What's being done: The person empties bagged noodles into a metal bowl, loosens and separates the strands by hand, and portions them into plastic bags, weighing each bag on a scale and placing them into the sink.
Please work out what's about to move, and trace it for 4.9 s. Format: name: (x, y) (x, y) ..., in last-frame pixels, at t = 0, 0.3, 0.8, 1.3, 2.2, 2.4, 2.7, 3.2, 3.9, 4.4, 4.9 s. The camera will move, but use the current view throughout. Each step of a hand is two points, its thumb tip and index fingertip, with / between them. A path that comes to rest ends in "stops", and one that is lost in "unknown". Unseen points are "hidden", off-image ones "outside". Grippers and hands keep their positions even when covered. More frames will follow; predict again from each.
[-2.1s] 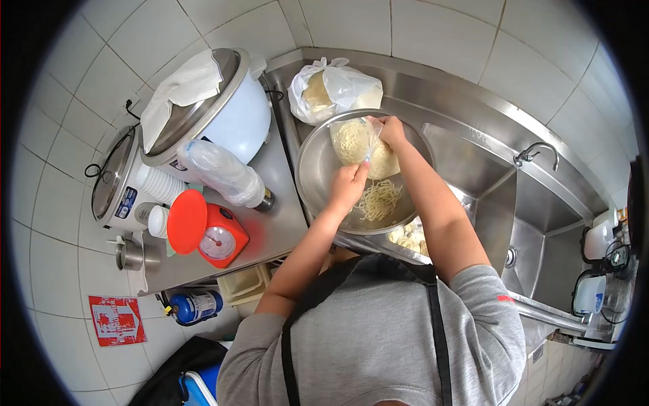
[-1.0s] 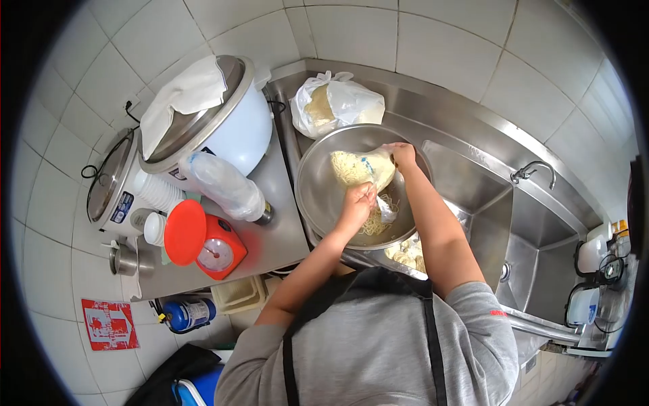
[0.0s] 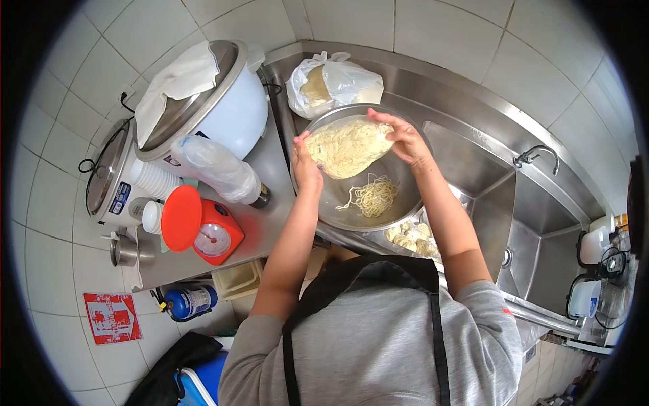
clear plastic noodle bag: (350, 145) (360, 141) (361, 130) (413, 170) (438, 252) (448, 258) (447, 266) (453, 262) (437, 260) (428, 259) (434, 261)
bundle of yellow noodles: (349, 148) (358, 146) (352, 175) (351, 169) stops
chrome gooseneck faucet with lever: (533, 154) (533, 154) (533, 154) (533, 154) (533, 154) (533, 154) (533, 154) (530, 155) (545, 161) stops
left hand: (293, 139)/(307, 132) (314, 138)/(331, 129) (317, 88)/(344, 105) (390, 142)/(402, 145) (448, 249)/(443, 227) (452, 256)/(452, 240) (452, 260)/(443, 253) (455, 256)/(449, 253) (438, 260)/(433, 255) (432, 262)/(424, 258) (439, 262)/(431, 259)
right hand: (390, 131)/(375, 117) (398, 106)/(388, 112) (377, 97)/(380, 118) (419, 155)/(408, 140) (452, 240)/(447, 226) (492, 262)/(485, 242) (536, 201)/(535, 192) (539, 167)/(535, 164) (556, 165)/(555, 159) (585, 170)/(580, 164) (557, 176)/(553, 175)

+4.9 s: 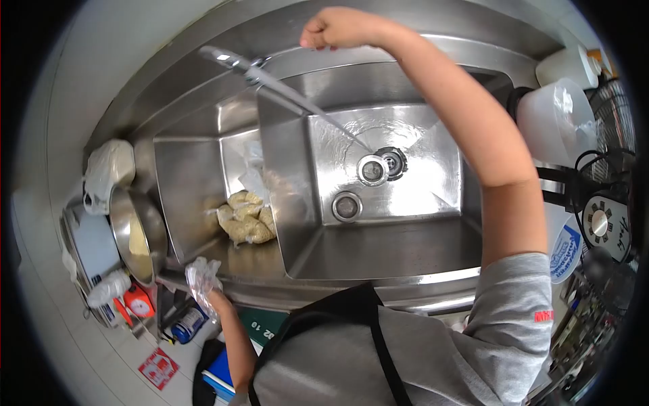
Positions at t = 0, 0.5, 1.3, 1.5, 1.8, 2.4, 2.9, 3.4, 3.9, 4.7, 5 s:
clear plastic noodle bag: (203, 279) (207, 282) (207, 204) (245, 182) (215, 186) (181, 200) (165, 197) (162, 215) hidden hidden hidden
bunch of crumpled white and clear plastic bags: (253, 173) (253, 173) (253, 173) (253, 173) (253, 173) (235, 186) (140, 210) (163, 196) (191, 201) (191, 200) (192, 193)
left hand: (205, 280)/(204, 276) (205, 277)/(201, 276) (200, 207)/(208, 207) (233, 178)/(239, 181) (212, 187)/(218, 187) (181, 204)/(186, 202) (167, 202)/(171, 195) (160, 225)/(156, 194) (181, 194)/(191, 187) (190, 202)/(188, 189) (189, 191)/(200, 183)
right hand: (301, 46)/(305, 46) (268, 54)/(278, 50) (289, 44)/(282, 46) (180, 157)/(189, 158) (276, 142)/(283, 124) (242, 182)/(249, 180) (135, 222)/(136, 219) (137, 198)/(132, 178) (193, 216)/(184, 198) (192, 190)/(188, 186) (185, 237)/(179, 223)

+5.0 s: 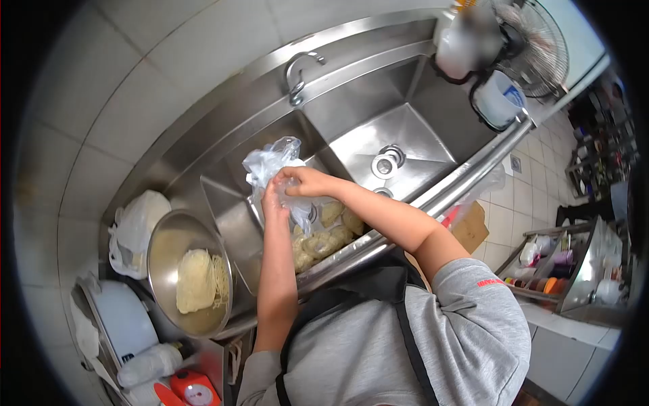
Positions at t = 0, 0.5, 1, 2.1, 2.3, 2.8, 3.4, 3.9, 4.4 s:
bunch of crumpled white and clear plastic bags: (278, 173) (367, 118) (411, 31) hidden hidden hidden hidden hidden hidden
left hand: (272, 175)/(279, 171) (359, 132)/(351, 122) (422, 129)/(416, 108) (320, 280)/(314, 273) (302, 317)/(295, 309) (231, 361)/(229, 356) (184, 351)/(182, 348) (206, 308)/(170, 292) (195, 293)/(186, 275)
right hand: (290, 190)/(280, 181) (401, 116)/(380, 119) (421, 40)/(423, 25) (443, 30)/(447, 25) (431, 26)/(429, 17) (222, 196)/(211, 197) (211, 297)/(177, 287) (200, 283)/(175, 280) (187, 282)/(174, 258)

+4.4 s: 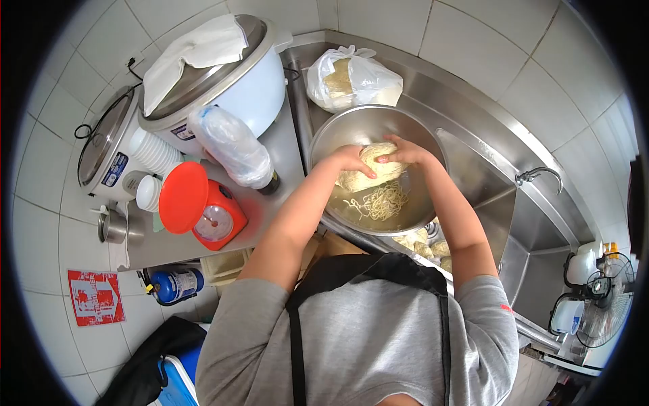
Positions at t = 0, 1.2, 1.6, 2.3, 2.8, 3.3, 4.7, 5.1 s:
bundle of yellow noodles: (373, 166) (372, 171) (370, 163) (377, 174) (363, 178) (374, 168) (373, 176) (374, 173)
left hand: (372, 178)/(372, 158) (373, 183)/(359, 145) (366, 171)/(360, 139) (377, 149)/(354, 141) (360, 187)/(351, 149) (355, 150)/(326, 140) (376, 156)/(372, 135) (369, 163)/(361, 136)
right hand: (380, 165)/(382, 137) (379, 166)/(378, 148) (385, 160)/(381, 130) (387, 177)/(382, 146) (387, 191)/(377, 155) (391, 145)/(389, 132) (391, 159)/(388, 145) (405, 149)/(398, 139)

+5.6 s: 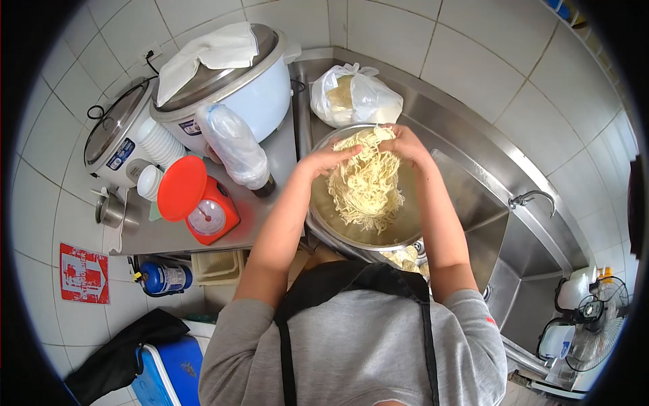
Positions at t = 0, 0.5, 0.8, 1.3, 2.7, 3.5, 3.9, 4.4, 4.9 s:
bundle of yellow noodles: (366, 178) (391, 144) (382, 181) (376, 188) (389, 141) (377, 173) (378, 169) (374, 179) (374, 198)
left hand: (362, 151)/(344, 145) (384, 82)/(382, 85) (376, 117)/(373, 119) (368, 170)/(365, 163) (382, 53)/(378, 43) (371, 120)/(376, 114) (364, 122)/(369, 108) (366, 138)/(355, 139) (372, 186)/(371, 158)
right hand: (379, 148)/(374, 135) (404, 100)/(407, 91) (399, 115)/(397, 113) (394, 145)/(397, 149) (407, 103)/(414, 75) (399, 105)/(398, 97) (403, 101)/(406, 103) (413, 104)/(420, 110) (380, 174)/(377, 159)

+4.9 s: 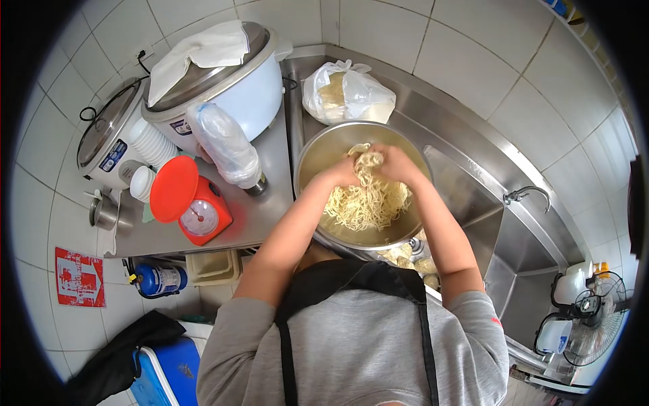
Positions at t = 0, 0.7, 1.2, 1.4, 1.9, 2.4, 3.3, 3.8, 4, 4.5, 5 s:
bundle of yellow noodles: (367, 195) (383, 154) (375, 184) (374, 187) (375, 178) (370, 191) (373, 185) (374, 186) (375, 190) (364, 191) (372, 164)
left hand: (364, 183)/(363, 155) (376, 83)/(383, 53) (340, 179)/(335, 166) (381, 159)/(381, 138) (406, 82)/(404, 64) (351, 168)/(350, 159) (373, 108)/(376, 112) (391, 106)/(390, 81) (387, 144)/(386, 130) (353, 191)/(340, 165) (350, 138)/(353, 130)
right hand: (373, 171)/(369, 156) (434, 48)/(438, 31) (432, 76)/(427, 62) (403, 89)/(398, 81) (406, 86)/(406, 73) (395, 110)/(396, 94) (386, 124)/(382, 111) (405, 95)/(401, 86) (434, 73)/(428, 64) (385, 195)/(385, 178) (395, 134)/(397, 118)

